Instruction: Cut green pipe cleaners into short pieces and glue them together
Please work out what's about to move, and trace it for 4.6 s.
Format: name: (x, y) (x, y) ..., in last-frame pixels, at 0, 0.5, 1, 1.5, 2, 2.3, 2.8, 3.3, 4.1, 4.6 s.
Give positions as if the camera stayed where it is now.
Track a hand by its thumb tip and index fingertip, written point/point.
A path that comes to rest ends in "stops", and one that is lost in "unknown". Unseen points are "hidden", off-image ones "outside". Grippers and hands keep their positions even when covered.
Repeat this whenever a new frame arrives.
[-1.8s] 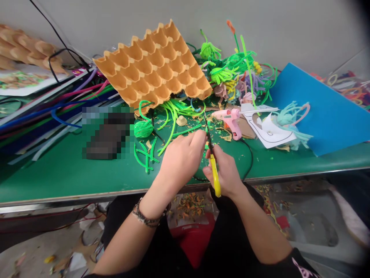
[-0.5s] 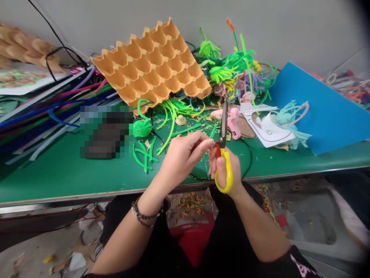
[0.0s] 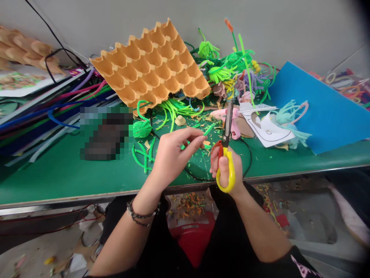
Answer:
yellow and red handled scissors: (225, 147) (225, 147) (211, 155) (211, 155) (211, 153) (211, 154) (209, 158) (209, 158) (210, 156) (214, 158)
short green pipe cleaner piece: (202, 137) (192, 129) (204, 137) (204, 137) (204, 142) (204, 145) (204, 143) (205, 146) (201, 145) (192, 157)
left hand: (205, 137)/(204, 141) (200, 130)/(207, 138) (204, 135)/(203, 155) (205, 137)/(202, 160) (203, 136)/(201, 140) (205, 135)/(202, 141) (204, 136)/(202, 146) (204, 137)/(200, 148) (201, 133)/(197, 144) (198, 140)/(191, 152)
right hand: (217, 156)/(212, 161) (217, 156)/(212, 160) (200, 167)/(201, 157) (204, 166)/(202, 162) (202, 162)/(204, 162) (201, 171)/(202, 161) (199, 176)/(199, 163) (200, 176)/(201, 165) (205, 163)/(208, 174) (215, 173)/(206, 169)

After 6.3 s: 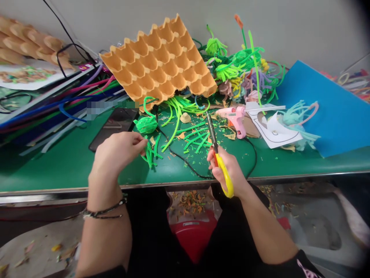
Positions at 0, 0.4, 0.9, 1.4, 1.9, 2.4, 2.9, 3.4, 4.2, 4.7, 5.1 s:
yellow and red handled scissors: (217, 153) (233, 147) (234, 149) (231, 146) (222, 151) (223, 152) (224, 154) (224, 154) (225, 153) (228, 152) (233, 150)
short green pipe cleaner piece: hidden hidden (204, 137) (203, 129) (217, 134) (220, 137) (222, 143) (221, 144) (220, 143) (222, 149) (221, 150)
right hand: (209, 168)/(209, 162) (229, 162)/(217, 156) (231, 163)/(219, 158) (226, 157)/(218, 155) (215, 168)/(209, 155) (216, 170)/(211, 154) (218, 172)/(213, 161) (221, 176)/(212, 160) (221, 163)/(220, 171) (228, 170)/(217, 165) (227, 158)/(224, 168)

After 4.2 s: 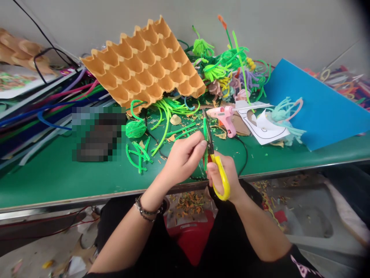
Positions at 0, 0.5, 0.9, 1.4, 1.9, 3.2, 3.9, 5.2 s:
yellow and red handled scissors: (212, 154) (214, 153) (219, 150) (233, 137) (236, 141) (206, 160) (206, 161) (210, 158)
short green pipe cleaner piece: (205, 144) (208, 150) (207, 151) (209, 162) (212, 154) (202, 150) (200, 153) (190, 158)
left hand: (205, 142)/(196, 156) (208, 146)/(198, 159) (208, 146)/(197, 159) (215, 155)/(201, 166) (215, 156)/(208, 160) (202, 143)/(195, 158) (201, 142)/(192, 158) (196, 150)/(185, 161)
right hand: (206, 164)/(209, 172) (212, 171)/(205, 166) (213, 159)/(212, 168) (217, 148)/(212, 147) (214, 142)/(218, 153) (198, 182)/(192, 165) (199, 183)/(205, 174) (209, 178)/(209, 172)

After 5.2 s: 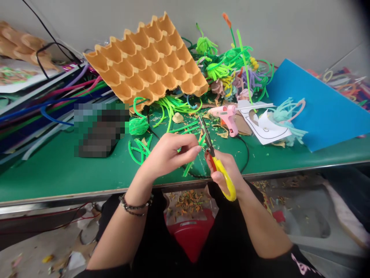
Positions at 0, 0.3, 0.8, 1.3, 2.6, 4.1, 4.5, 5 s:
yellow and red handled scissors: (213, 156) (215, 156) (211, 154) (211, 156) (224, 146) (211, 157) (211, 159) (208, 161)
short green pipe cleaner piece: (194, 155) (191, 151) (190, 147) (190, 148) hidden hidden hidden hidden
short green pipe cleaner piece: hidden hidden hidden hidden (187, 135) (208, 142) (208, 143) (202, 143)
left hand: (200, 148)/(189, 158) (196, 143)/(188, 154) (194, 141)/(189, 148) (193, 143)/(187, 151) (187, 140)/(186, 140) (209, 139)/(197, 158) (211, 142)/(199, 161) (203, 138)/(196, 157)
right hand: (214, 176)/(212, 170) (212, 168)/(215, 173) (209, 173)/(206, 164) (208, 171)/(211, 171) (217, 155)/(217, 162) (208, 179)/(201, 163) (207, 183)/(202, 166) (206, 187)/(200, 170)

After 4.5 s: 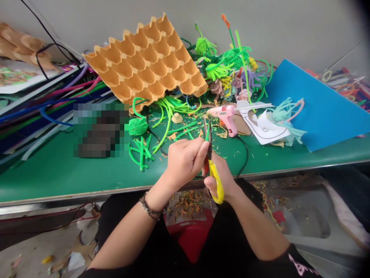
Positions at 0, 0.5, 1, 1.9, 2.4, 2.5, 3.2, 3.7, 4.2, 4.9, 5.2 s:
yellow and red handled scissors: (209, 159) (206, 161) (209, 160) (209, 161) (214, 158) (214, 157) (223, 148) (226, 148) (214, 152) (212, 157) (210, 157)
short green pipe cleaner piece: (206, 143) (200, 143) (203, 147) (202, 150) (206, 153) (206, 153) (202, 140) (205, 143) (200, 137) (204, 143) (204, 144)
left hand: (208, 142)/(197, 160) (201, 138)/(194, 157) (206, 141)/(198, 160) (204, 142)/(196, 160) (211, 145)/(200, 161) (211, 145)/(201, 162) (206, 135)/(209, 143) (208, 143)/(214, 157) (206, 136)/(207, 153) (206, 143)/(201, 161) (204, 142)/(196, 162)
right hand: (205, 183)/(201, 166) (204, 187)/(198, 170) (205, 185)/(202, 169) (203, 176)/(203, 175) (210, 177)/(206, 169) (210, 175)/(208, 169) (216, 159)/(211, 160) (219, 158)/(210, 156) (204, 165)/(206, 160) (202, 177)/(200, 159) (200, 176)/(199, 159)

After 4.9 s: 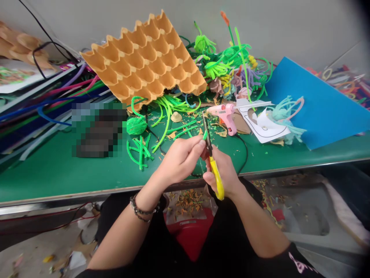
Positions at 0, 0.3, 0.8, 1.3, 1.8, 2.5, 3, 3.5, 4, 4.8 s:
yellow and red handled scissors: (211, 156) (210, 156) (209, 157) (209, 153) (208, 153) (216, 144) (216, 146) (218, 146) (220, 144) (212, 150)
short green pipe cleaner piece: (203, 142) (203, 142) (205, 143) (203, 141) (200, 140) (193, 131) (135, 143) hidden hidden hidden
short green pipe cleaner piece: hidden hidden hidden hidden hidden hidden hidden hidden (187, 130) (204, 135)
left hand: (205, 142)/(201, 160) (204, 141)/(195, 161) (205, 143)/(196, 163) (202, 142)/(195, 161) (200, 141)/(189, 159) (196, 134)/(190, 151) (132, 137)/(134, 152) (187, 143)/(191, 139) (189, 132)/(189, 133) (204, 133)/(200, 141)
right hand: (201, 176)/(200, 158) (199, 175)/(199, 158) (202, 176)/(201, 166) (203, 168)/(201, 164) (202, 172)/(204, 162) (208, 154)/(210, 160) (207, 156)/(209, 159) (210, 155)/(211, 158) (211, 154)/(211, 156) (202, 166)/(201, 155)

